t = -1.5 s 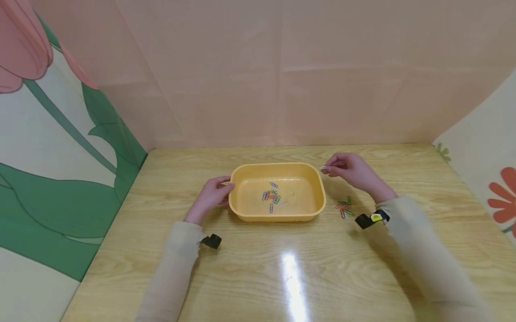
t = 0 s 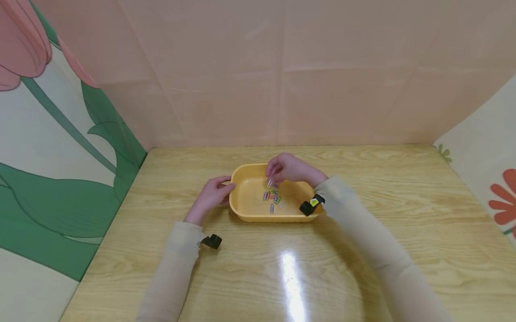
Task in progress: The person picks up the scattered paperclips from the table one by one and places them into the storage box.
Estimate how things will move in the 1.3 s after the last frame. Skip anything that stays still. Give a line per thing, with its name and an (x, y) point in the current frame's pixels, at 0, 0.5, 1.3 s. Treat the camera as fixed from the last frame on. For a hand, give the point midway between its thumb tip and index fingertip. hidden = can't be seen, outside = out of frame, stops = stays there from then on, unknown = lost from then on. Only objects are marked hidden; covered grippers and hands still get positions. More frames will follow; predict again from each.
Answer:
right hand: (279, 179) (279, 183) (284, 169)

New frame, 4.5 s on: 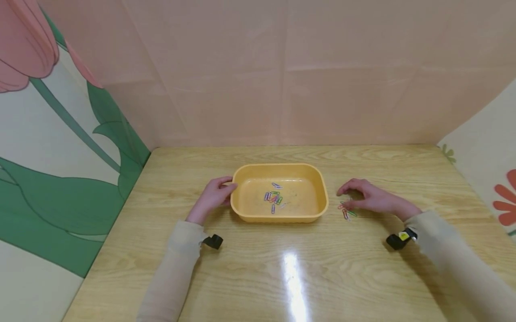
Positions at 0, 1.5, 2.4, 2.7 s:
green paperclip: hidden (344, 199) (342, 187) (333, 174)
right hand: (352, 200) (353, 200) (353, 186) (346, 170)

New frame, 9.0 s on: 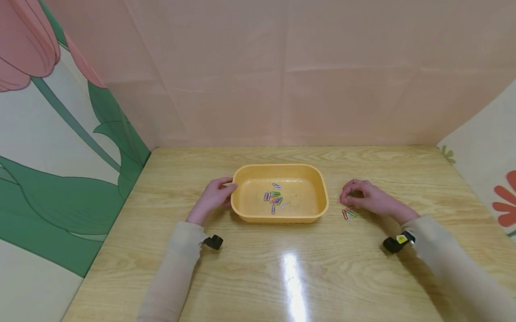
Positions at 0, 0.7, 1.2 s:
pink paperclip: (341, 200) (347, 184) (327, 169)
right hand: (353, 200) (356, 180) (339, 164)

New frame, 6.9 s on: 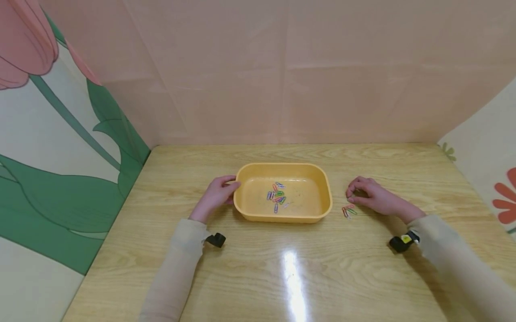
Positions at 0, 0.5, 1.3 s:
green paperclip: (350, 198) (348, 194) (321, 166)
right hand: (359, 198) (359, 195) (332, 162)

